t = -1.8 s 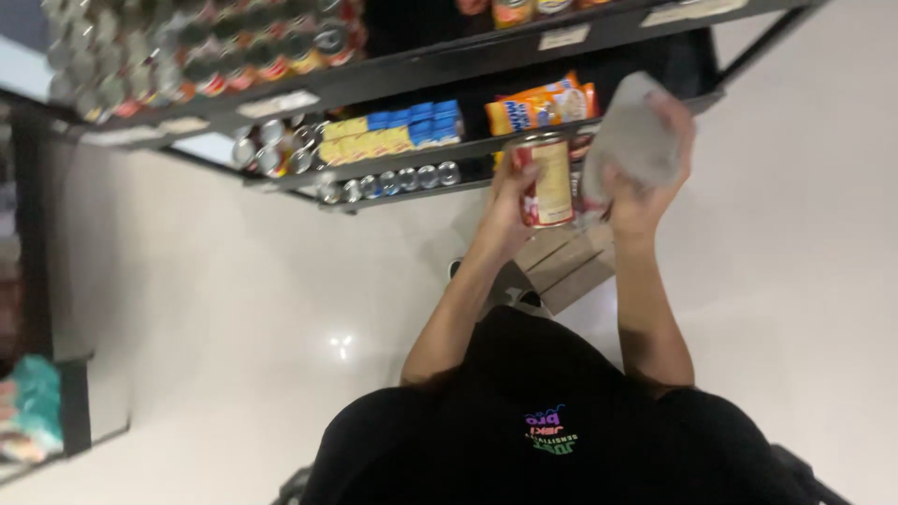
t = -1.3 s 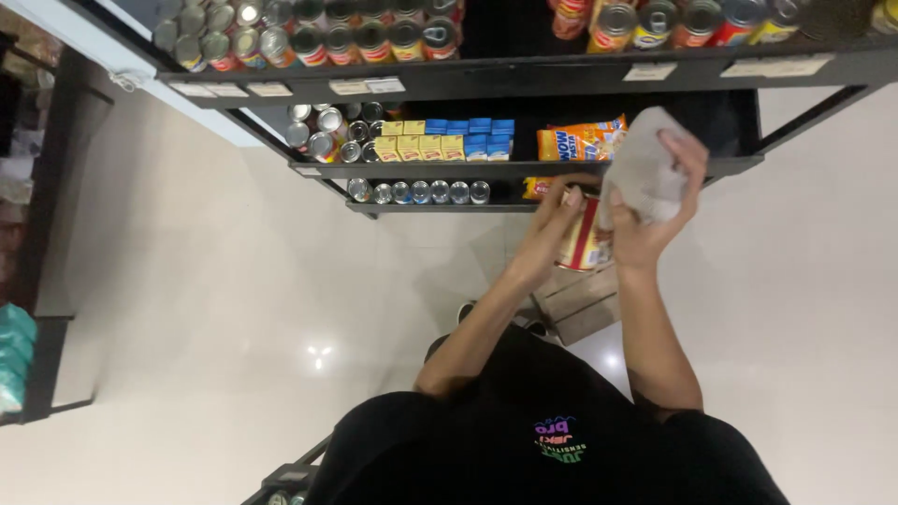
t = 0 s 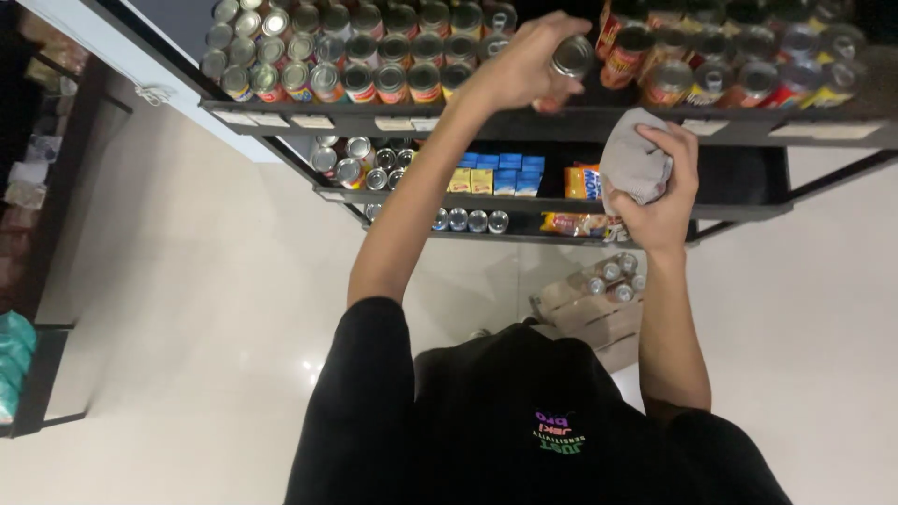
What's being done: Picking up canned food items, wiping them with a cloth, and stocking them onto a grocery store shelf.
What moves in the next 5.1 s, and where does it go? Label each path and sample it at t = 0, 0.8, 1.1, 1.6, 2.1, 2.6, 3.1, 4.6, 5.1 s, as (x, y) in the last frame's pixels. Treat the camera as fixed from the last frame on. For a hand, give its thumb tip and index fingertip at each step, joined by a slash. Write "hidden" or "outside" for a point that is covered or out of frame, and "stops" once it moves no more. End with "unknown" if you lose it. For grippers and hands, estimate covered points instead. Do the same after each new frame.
grey cloth: (634, 157) (695, 167) (758, 167) (639, 128) (478, 177) (657, 242) (809, 352) (641, 94) (634, 100)
red and cream labelled can: (565, 70) (545, 67) (537, 65) stops
red and orange labelled can: (624, 56) (624, 56) (662, 37) (646, 116) (411, 262) (615, 260) (770, 355) hidden hidden
left hand: (572, 87)/(581, 25) (589, 85)/(599, 46) (625, 65)/(611, 31) (587, 133)/(567, 83) (440, 193)/(450, 167) (602, 253)/(615, 229) (730, 320)/(746, 320) unknown
right hand: (612, 193)/(640, 133) (669, 193)/(705, 136) (719, 193)/(771, 136) (608, 175)/(646, 102) (458, 229)/(467, 161) (609, 266)/(656, 230) (734, 350)/(817, 332) (620, 131)/(637, 67) (616, 134)/(630, 74)

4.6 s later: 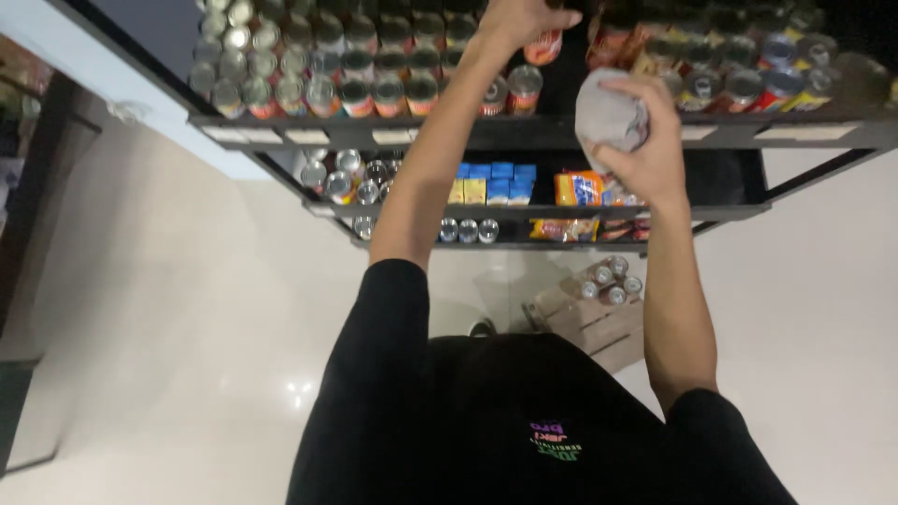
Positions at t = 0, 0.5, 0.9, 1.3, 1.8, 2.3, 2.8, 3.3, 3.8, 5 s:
grey cloth: (610, 115) (604, 120) (653, 140) (722, 291) (663, 406) (662, 328) (592, 207) (532, 197) (499, 254) (590, 195)
red pull-tab can: (588, 290) (588, 290) (588, 290) (592, 309) (595, 321) (598, 355) (569, 260) (508, 256) hidden (555, 180)
right hand: (595, 149)/(604, 90) (591, 153)/(598, 98) (634, 171)/(653, 117) (700, 299)/(734, 271) (644, 401)/(667, 391) (643, 347)/(683, 320) (547, 244)/(588, 196) (493, 230)/(522, 184) (486, 305)/(495, 238) (568, 228)/(580, 157)

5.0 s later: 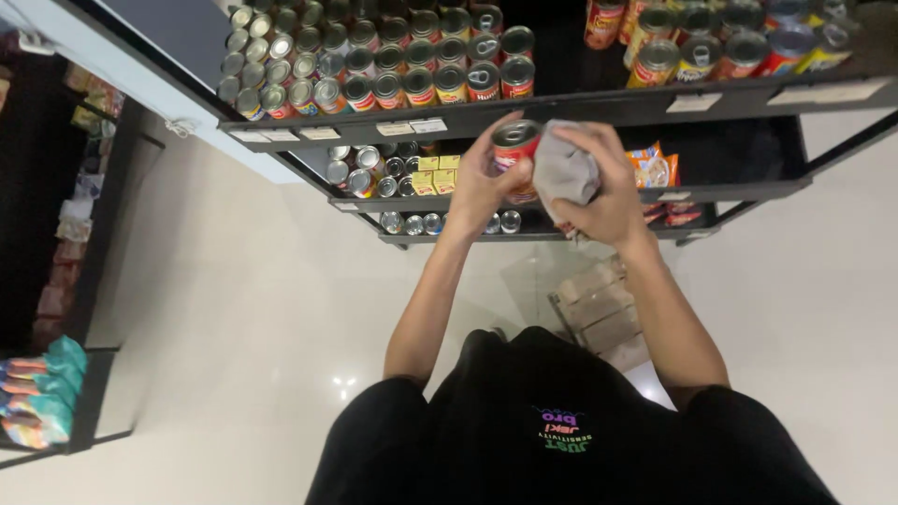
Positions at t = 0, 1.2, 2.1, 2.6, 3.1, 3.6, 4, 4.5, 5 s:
grey cloth: (565, 171) (570, 32) (615, 60) (670, 249) (672, 484) (683, 428) (600, 279) (493, 285) (478, 317)
red pull-tab can: (515, 157) outside outside hidden hidden hidden hidden hidden hidden
red pull-tab can: (639, 283) (639, 283) (639, 283) (639, 283) (639, 283) (630, 341) (564, 256) (504, 262) (437, 269)
left hand: (536, 172)/(515, 118) (470, 2)/outside outside (596, 173)/(627, 155) (626, 352)/(633, 333) (616, 350)/(615, 319) (558, 255)/(578, 249) (452, 247)/(483, 248) (407, 250)/(443, 233)
right hand: (547, 205)/(554, 135) (562, 50)/outside (602, 78)/(626, 7) (643, 259)/(683, 229) (655, 475)/(681, 468) (667, 428)/(691, 411) (575, 304)/(609, 261) (459, 325)/(498, 266) (464, 355)/(484, 295)

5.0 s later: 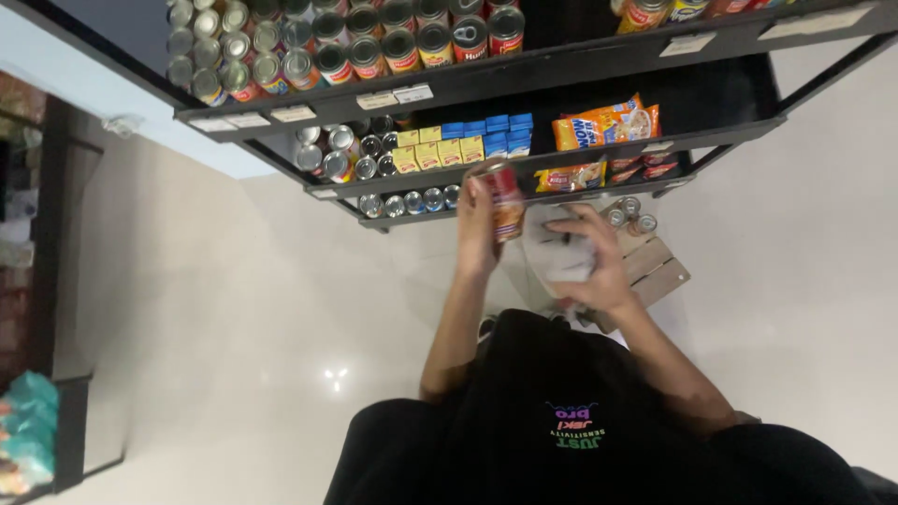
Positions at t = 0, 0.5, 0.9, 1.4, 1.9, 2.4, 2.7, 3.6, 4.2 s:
grey cloth: (557, 244) (590, 231) (631, 230) (630, 227) (653, 216) (639, 218) (641, 223) (642, 229) (673, 239)
red pull-tab can: (501, 201) (528, 221) (516, 113) (512, 64) (476, 49) (452, 46) (457, 42) (468, 29) (462, 33)
left hand: (478, 180)/(506, 160) (493, 210)/(536, 159) (532, 129)/(523, 37) (514, 83)/(525, 5) (482, 71)/(504, 24) (465, 64)/(480, 27) (474, 58)/(486, 20) (482, 53)/(481, 32) (462, 77)/(443, 28)
right hand: (548, 285)/(559, 221) (562, 245)/(582, 206) (620, 257)/(626, 199) (616, 256)/(625, 205) (631, 243)/(644, 189) (627, 248)/(636, 198) (629, 252)/(634, 201) (634, 260)/(638, 208) (669, 265)/(675, 212)

